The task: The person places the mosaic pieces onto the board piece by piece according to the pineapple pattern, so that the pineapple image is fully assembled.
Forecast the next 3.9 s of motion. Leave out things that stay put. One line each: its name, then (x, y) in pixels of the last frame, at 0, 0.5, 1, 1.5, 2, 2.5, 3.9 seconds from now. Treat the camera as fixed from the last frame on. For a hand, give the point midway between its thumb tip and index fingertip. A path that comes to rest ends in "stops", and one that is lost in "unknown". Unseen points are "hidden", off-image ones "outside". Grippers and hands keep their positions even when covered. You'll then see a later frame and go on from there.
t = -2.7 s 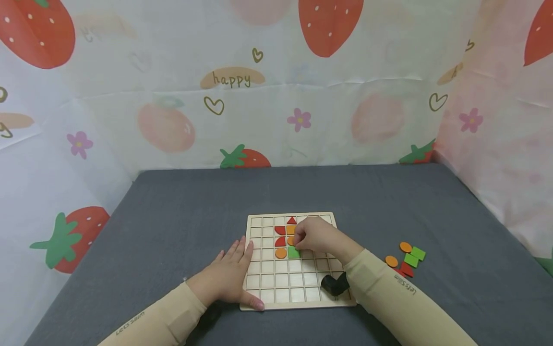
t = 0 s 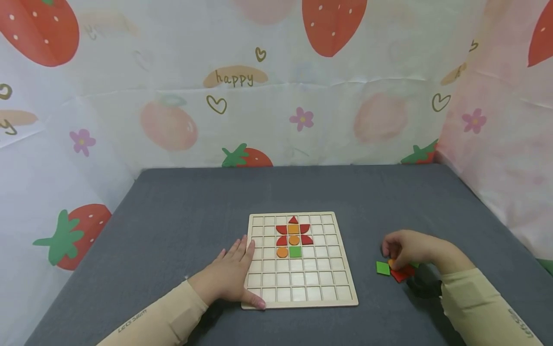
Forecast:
orange round tile: (392, 262) (393, 265) (391, 259) (356, 236) (322, 243) (309, 251) (307, 252)
right hand: (379, 257) (382, 261) (378, 254) (345, 233) (318, 237) (304, 242) (301, 243)

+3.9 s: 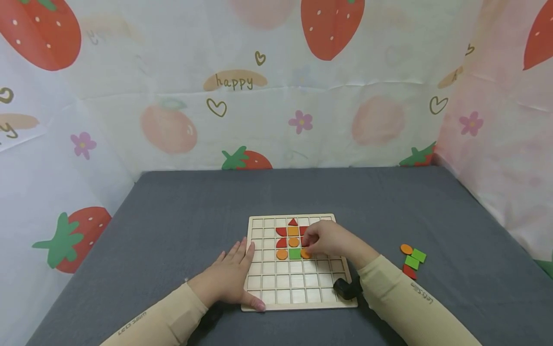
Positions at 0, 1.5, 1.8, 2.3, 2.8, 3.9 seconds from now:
right hand: (300, 245) (339, 232) (356, 236) (375, 258) (379, 261) (402, 243)

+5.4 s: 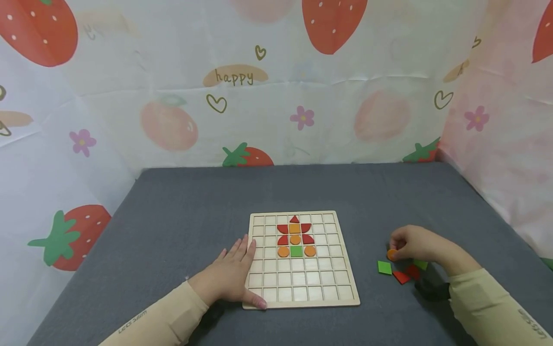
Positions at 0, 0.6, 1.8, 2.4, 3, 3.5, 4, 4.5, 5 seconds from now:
orange round tile: (392, 254) (351, 245) (299, 264) stops
green square tile: (385, 267) (385, 267) (385, 267) (385, 267) (385, 267) (385, 267) (382, 267) (361, 247) (323, 247)
right hand: (381, 250) (340, 241) (295, 252) (304, 247) (348, 243) (370, 258) (372, 259) (349, 241) (315, 240)

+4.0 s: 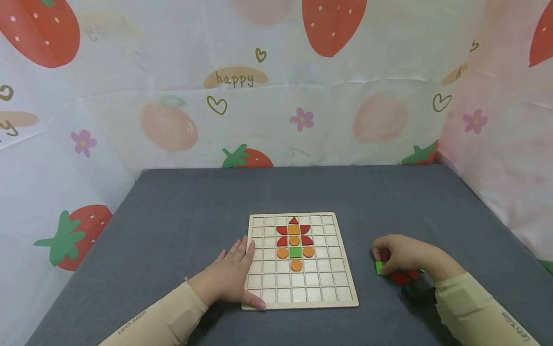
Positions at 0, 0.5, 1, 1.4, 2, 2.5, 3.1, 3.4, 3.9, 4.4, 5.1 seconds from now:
green square tile: (380, 268) (359, 249) (322, 248) (297, 257) (284, 261) stops
right hand: (370, 260) (347, 242) (314, 241) (294, 248) (283, 252) (283, 255) (295, 245) (324, 231) (368, 228) (397, 236) (406, 251)

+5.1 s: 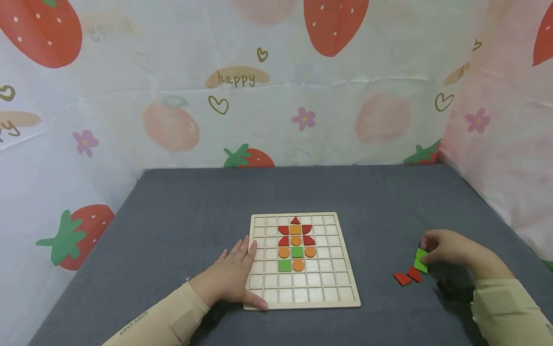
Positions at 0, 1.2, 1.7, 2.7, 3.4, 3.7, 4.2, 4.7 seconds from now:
green square tile: (422, 255) (340, 245) (314, 258) (313, 264) stops
right hand: (408, 252) (330, 238) (308, 249) (311, 251) (358, 246) (380, 256) (390, 269) (391, 271)

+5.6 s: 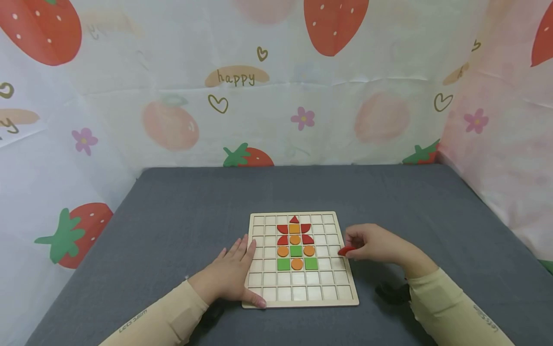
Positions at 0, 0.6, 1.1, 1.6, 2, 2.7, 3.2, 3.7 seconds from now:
red quarter-circle tile: (345, 251) (304, 260) (287, 274) (284, 277) stops
right hand: (339, 249) (300, 254) (285, 265) (284, 267) (285, 267) (300, 252) (350, 237) (386, 240)

